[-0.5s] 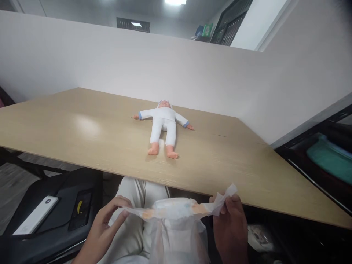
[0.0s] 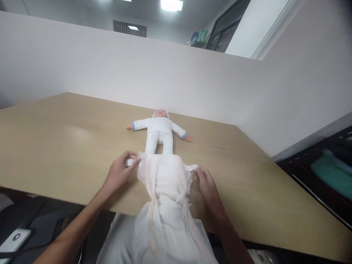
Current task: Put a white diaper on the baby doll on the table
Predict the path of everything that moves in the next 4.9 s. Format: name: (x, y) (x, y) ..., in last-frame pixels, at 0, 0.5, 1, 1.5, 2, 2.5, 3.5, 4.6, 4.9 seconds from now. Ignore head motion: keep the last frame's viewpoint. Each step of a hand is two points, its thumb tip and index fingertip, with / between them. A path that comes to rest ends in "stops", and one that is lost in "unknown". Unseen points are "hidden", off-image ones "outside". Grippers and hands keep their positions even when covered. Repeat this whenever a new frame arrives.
baby doll in white outfit: (159, 132) (159, 132) (159, 132) (162, 131) (165, 122) (167, 122) (165, 122) (160, 130) (160, 130)
white diaper with orange print: (168, 205) (158, 185) (150, 198) (148, 196) (157, 180) (154, 184) (157, 156) (156, 158) (156, 158)
left hand: (140, 159)/(137, 159) (136, 152)/(135, 148) (145, 165)/(173, 159) (171, 156)/(180, 159) (172, 129)/(178, 127) (169, 129)/(175, 124) (166, 131)/(176, 125) (135, 160)/(147, 162) (135, 159)/(147, 162)
right hand: (199, 168)/(197, 178) (155, 184)/(159, 161) (138, 208)/(145, 182) (138, 203)/(144, 179) (154, 156)/(155, 146) (148, 167)/(152, 153) (174, 153)/(174, 148) (178, 156)/(173, 158) (182, 155)/(173, 158)

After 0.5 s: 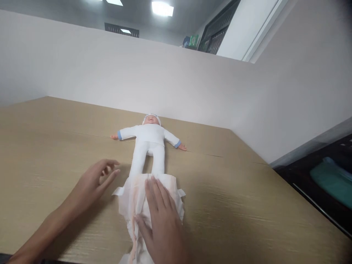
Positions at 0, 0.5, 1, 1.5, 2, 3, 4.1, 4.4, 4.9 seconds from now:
baby doll in white outfit: (150, 141) (150, 141) (151, 141) (154, 132) (155, 131) (153, 133) (148, 141) (148, 141) (149, 148)
white diaper with orange print: (144, 216) (135, 232) (134, 228) (144, 205) (142, 210) (144, 173) (143, 177) (143, 177) (146, 171)
left hand: (118, 172)/(118, 165) (131, 184)/(164, 176) (161, 176)/(171, 179) (159, 145)/(167, 141) (156, 145)/(163, 137) (153, 147)/(164, 139) (117, 181)/(132, 183) (116, 180)/(132, 183) (130, 183)/(137, 178)
right hand: (140, 215)/(145, 184) (117, 254)/(127, 213) (118, 244)/(126, 207) (141, 174)/(142, 160) (134, 187)/(139, 168) (165, 169)/(166, 162) (170, 172)/(164, 174) (175, 169)/(164, 174) (157, 185)/(156, 176)

